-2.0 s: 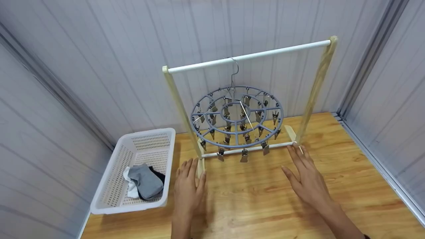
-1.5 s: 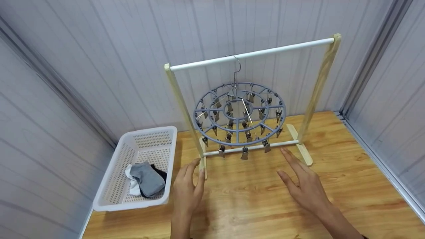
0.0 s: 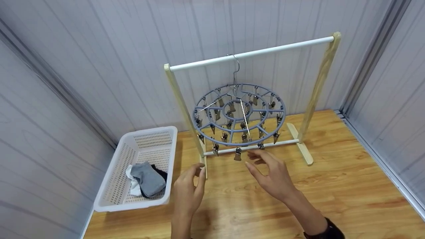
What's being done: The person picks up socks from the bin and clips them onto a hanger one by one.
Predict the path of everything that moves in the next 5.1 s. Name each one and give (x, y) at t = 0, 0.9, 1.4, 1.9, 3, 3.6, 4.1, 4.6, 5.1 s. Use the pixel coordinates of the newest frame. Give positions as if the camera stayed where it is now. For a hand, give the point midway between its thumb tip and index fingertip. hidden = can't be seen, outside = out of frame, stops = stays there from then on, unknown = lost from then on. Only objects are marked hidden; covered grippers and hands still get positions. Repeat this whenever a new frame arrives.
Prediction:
left hand: (203, 166) (202, 167) (201, 167) (201, 167) (150, 154) (138, 161) unknown
right hand: (244, 157) (229, 151) (228, 152) (234, 154) (237, 153) stops

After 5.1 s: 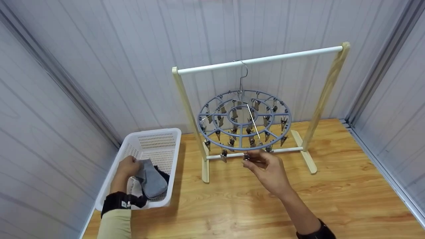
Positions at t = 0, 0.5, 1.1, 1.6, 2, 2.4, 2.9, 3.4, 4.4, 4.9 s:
grey ankle sock: (151, 179) (152, 177) (153, 175) (160, 175) (177, 174) (204, 178) (224, 181) (230, 183) (238, 186) (240, 185)
left hand: (136, 163) (139, 159) (139, 158) (149, 160) (166, 158) (192, 163) (213, 165) (224, 168) (232, 169) (233, 168)

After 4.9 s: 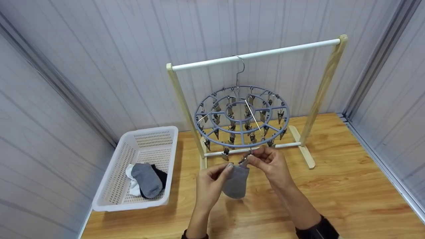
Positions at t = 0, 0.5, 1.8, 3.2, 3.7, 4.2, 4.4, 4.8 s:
grey ankle sock: (236, 182) (235, 183) (234, 184) (227, 184) stops
left hand: (230, 165) (231, 165) (229, 165) (223, 166) stops
right hand: (246, 156) (245, 158) (240, 161) (255, 155) (260, 153) (253, 151) stops

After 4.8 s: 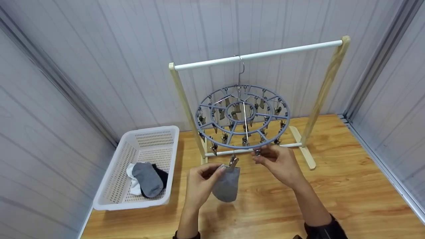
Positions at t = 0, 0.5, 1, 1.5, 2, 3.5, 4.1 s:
grey ankle sock: (227, 185) (231, 180) (232, 179) (233, 168) (233, 172) stops
left hand: (222, 166) (223, 166) (223, 167) (222, 167) (208, 162) (168, 151) (160, 153)

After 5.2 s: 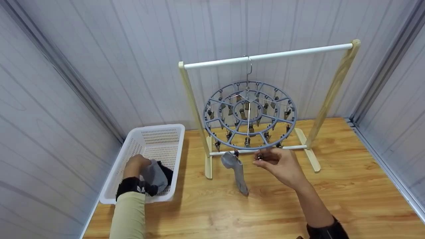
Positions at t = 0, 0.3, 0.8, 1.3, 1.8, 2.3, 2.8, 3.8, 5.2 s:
grey ankle sock: hidden (154, 174) (155, 173) (154, 174) (154, 173) (156, 170) (159, 171) (193, 167) (241, 183)

